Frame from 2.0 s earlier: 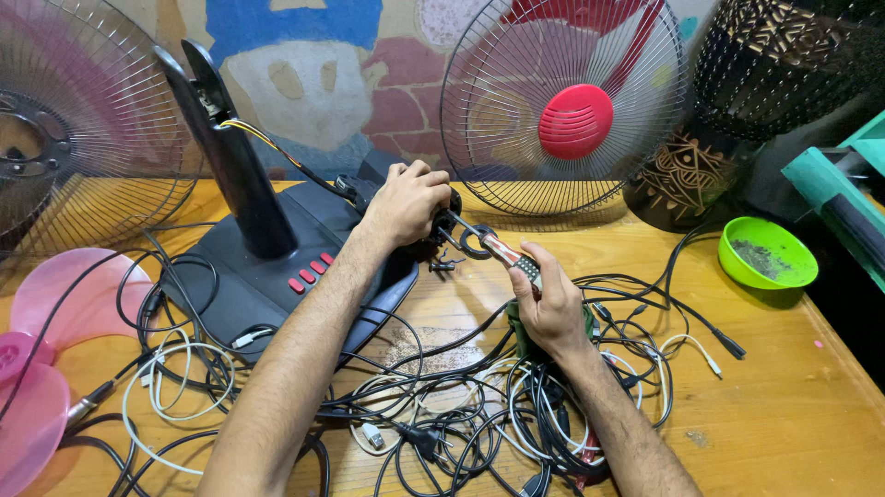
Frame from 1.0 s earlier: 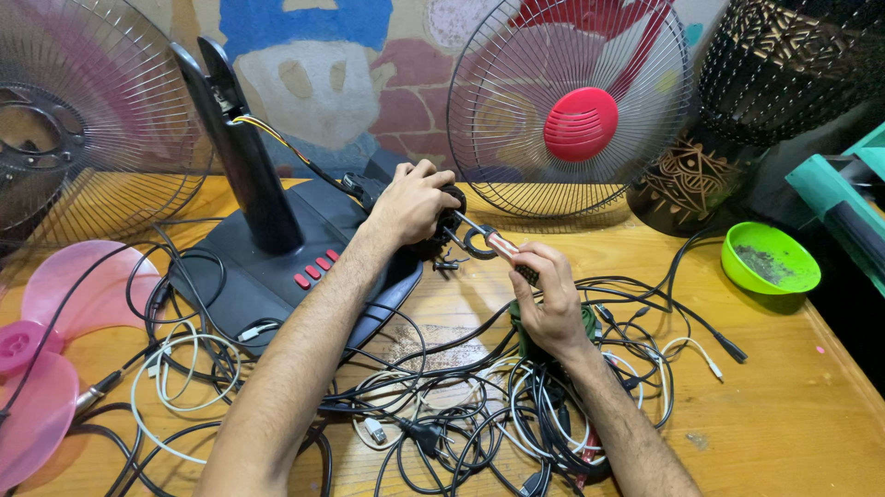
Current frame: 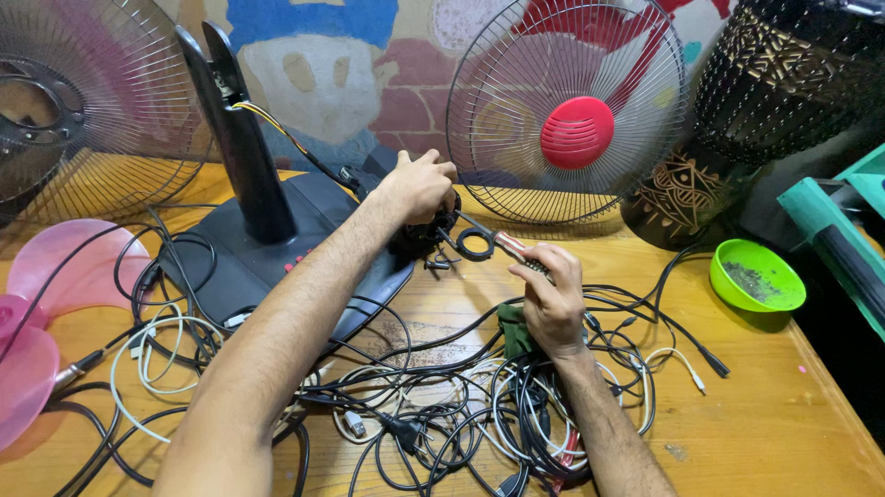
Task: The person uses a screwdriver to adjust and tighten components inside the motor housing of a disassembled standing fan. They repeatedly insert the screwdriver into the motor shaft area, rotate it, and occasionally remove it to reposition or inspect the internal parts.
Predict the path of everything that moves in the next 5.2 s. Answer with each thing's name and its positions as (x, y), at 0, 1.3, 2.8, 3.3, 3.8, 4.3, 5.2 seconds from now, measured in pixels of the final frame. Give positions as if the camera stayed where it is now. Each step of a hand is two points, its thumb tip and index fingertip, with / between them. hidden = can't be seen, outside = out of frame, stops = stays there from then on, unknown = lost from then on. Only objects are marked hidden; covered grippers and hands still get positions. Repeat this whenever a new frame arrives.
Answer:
screwdriver with red and grey handle: (510, 246) (514, 248) (518, 248) (517, 243) (517, 241) (522, 244) (528, 192)
right hand: (530, 277)/(515, 265) (531, 275)/(530, 249) (530, 275)/(537, 249) (529, 270)/(539, 246) (531, 270)/(540, 246) (541, 264)/(549, 247) (576, 200)/(562, 205)

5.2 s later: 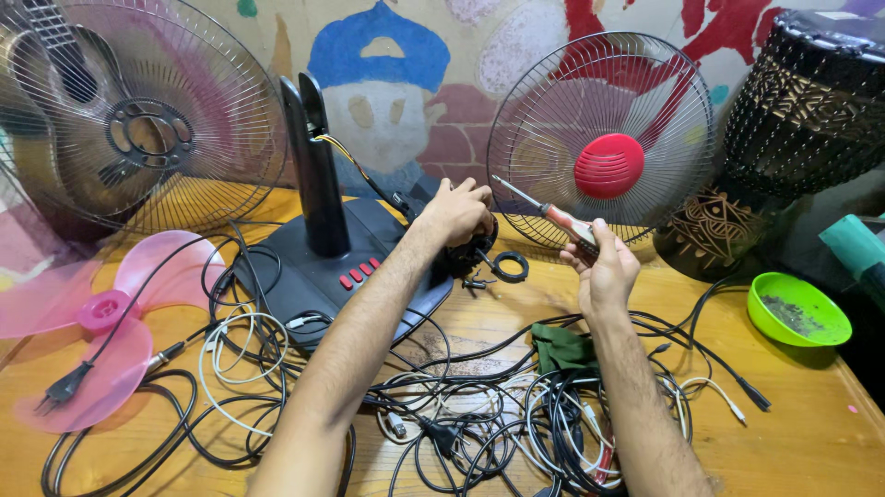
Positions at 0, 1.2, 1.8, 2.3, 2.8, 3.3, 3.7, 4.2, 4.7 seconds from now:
screwdriver with red and grey handle: (556, 215) (518, 227) (546, 216) (537, 241) (533, 247) (532, 250) (525, 253) (525, 258) (524, 264)
black fan motor housing: (459, 240) (466, 233) (461, 230) (456, 220) (428, 222) stops
left hand: (471, 234)/(484, 236) (473, 232)/(483, 233) (483, 234)/(480, 228) (485, 236)/(477, 229) (517, 253)/(522, 262) (514, 249)/(523, 254) (509, 244)/(517, 256) (515, 250)/(524, 250) (512, 253)/(521, 250)
right hand: (602, 223)/(588, 227) (543, 244)/(530, 235) (575, 222)/(561, 217) (564, 235)/(551, 239) (557, 236)/(548, 243) (556, 238)/(546, 245) (530, 248)/(536, 240) (524, 281)/(529, 246) (519, 267)/(532, 253)

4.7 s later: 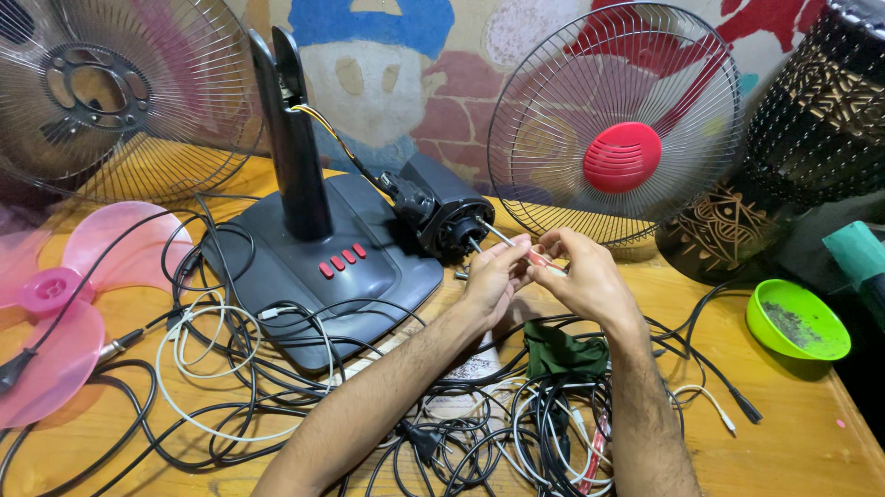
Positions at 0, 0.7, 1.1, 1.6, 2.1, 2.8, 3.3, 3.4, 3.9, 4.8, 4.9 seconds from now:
screwdriver with red and grey handle: (534, 257) (464, 240) (436, 212) (437, 212) (441, 219) (473, 291) (488, 296) (488, 296) (485, 301) (463, 332) (463, 332)
small screw: hidden hidden hidden hidden hidden hidden hidden hidden hidden (481, 282) (457, 290)
left hand: (522, 244)/(530, 240) (481, 205)/(500, 206) (440, 207)/(447, 201) (446, 219)/(445, 189) (453, 221)/(449, 193) (496, 293)/(500, 282) (515, 301)/(520, 290) (517, 303)/(521, 292) (513, 307)/(513, 299) (484, 298)/(467, 281) (457, 307)/(441, 293)
right hand: (531, 261)/(544, 247) (524, 240)/(529, 238) (487, 222)/(497, 222) (476, 212)/(486, 215) (487, 228)/(493, 226) (547, 248)/(543, 246) (540, 265)/(542, 260) (539, 267)/(541, 261) (540, 266)/(535, 261) (493, 282)/(485, 271) (470, 294)/(463, 280)

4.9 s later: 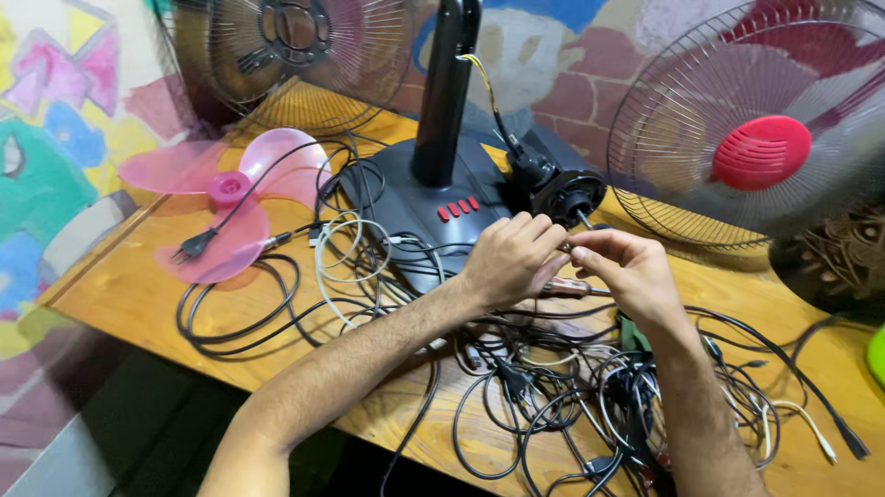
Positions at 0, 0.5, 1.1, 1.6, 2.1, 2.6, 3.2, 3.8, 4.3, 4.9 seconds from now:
small screw: (568, 247) (449, 249) (215, 230) (131, 230) hidden hidden (136, 236) (127, 238) (120, 239) (120, 239)
left hand: (568, 260)/(556, 244) (439, 261)/(429, 248) (201, 246)/(185, 241) (116, 236)/(104, 235) (130, 259)/(116, 236) (129, 253)/(116, 243) (107, 251)/(102, 241) (115, 254)/(111, 244) (288, 245)/(287, 230) (516, 275)/(516, 263)
right hand: (578, 255)/(572, 242) (462, 250)/(457, 241) (234, 232)/(223, 223) (160, 234)/(148, 233) (157, 229)/(136, 229) (145, 233)/(130, 228) (154, 227)/(146, 223) (205, 211)/(201, 204) (340, 213)/(336, 202) (565, 275)/(555, 260)

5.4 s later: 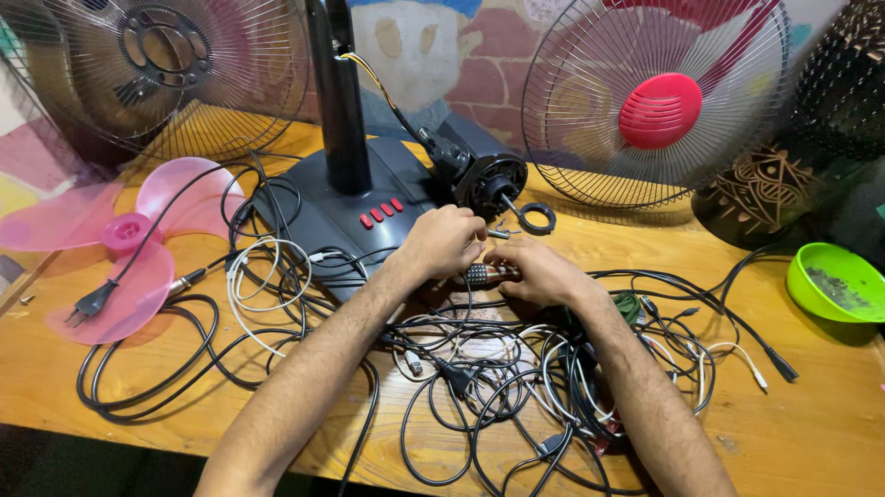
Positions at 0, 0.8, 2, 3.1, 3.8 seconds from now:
silver metal pin: (498, 233) (499, 238) (330, 212) (50, 287) (54, 291)
left hand: (477, 248)/(476, 240) (484, 244)/(485, 226) (328, 223)/(321, 206) outside (15, 321)/(9, 324)
right hand: (505, 288)/(488, 262) (503, 260)/(503, 250) (345, 226)/(336, 204) (79, 282)/(71, 277) (91, 279)/(89, 279)

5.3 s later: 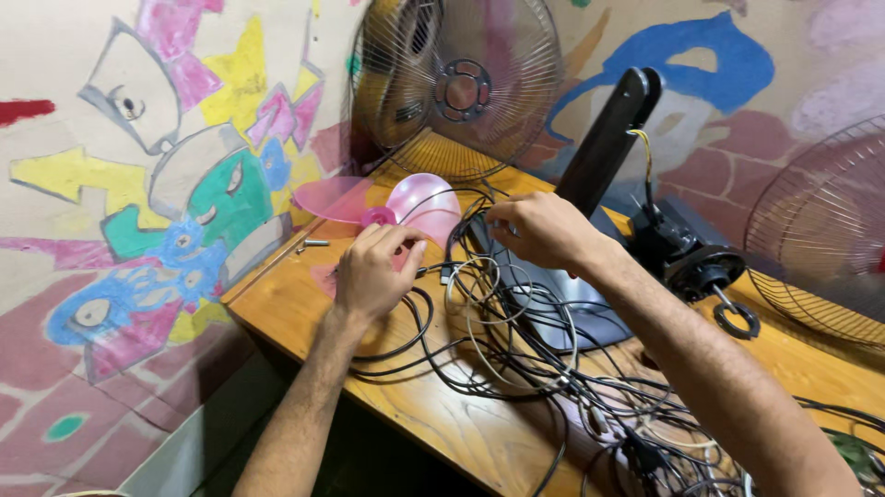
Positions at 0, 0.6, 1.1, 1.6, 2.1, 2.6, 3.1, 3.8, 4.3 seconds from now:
screwdriver with red and grey handle: (684, 355) (684, 355) (693, 362) (754, 342) (833, 315) (749, 305) (801, 337) (783, 346) (771, 344)
left hand: (421, 244)/(419, 239) (635, 301)/(628, 289) (643, 340)/(628, 324) (610, 378)/(605, 354) (684, 350)/(673, 333) (729, 278)/(736, 284) (713, 312)/(703, 322) (700, 314)/(701, 307) (718, 316)/(715, 305)
right hand: (496, 235)/(492, 224) (673, 331)/(663, 312) (679, 376)/(670, 348) (728, 353)/(731, 318) (845, 307)/outside (762, 336)/(756, 320) (803, 348)/(792, 331) (781, 357)/(769, 342) (781, 355)/(768, 341)

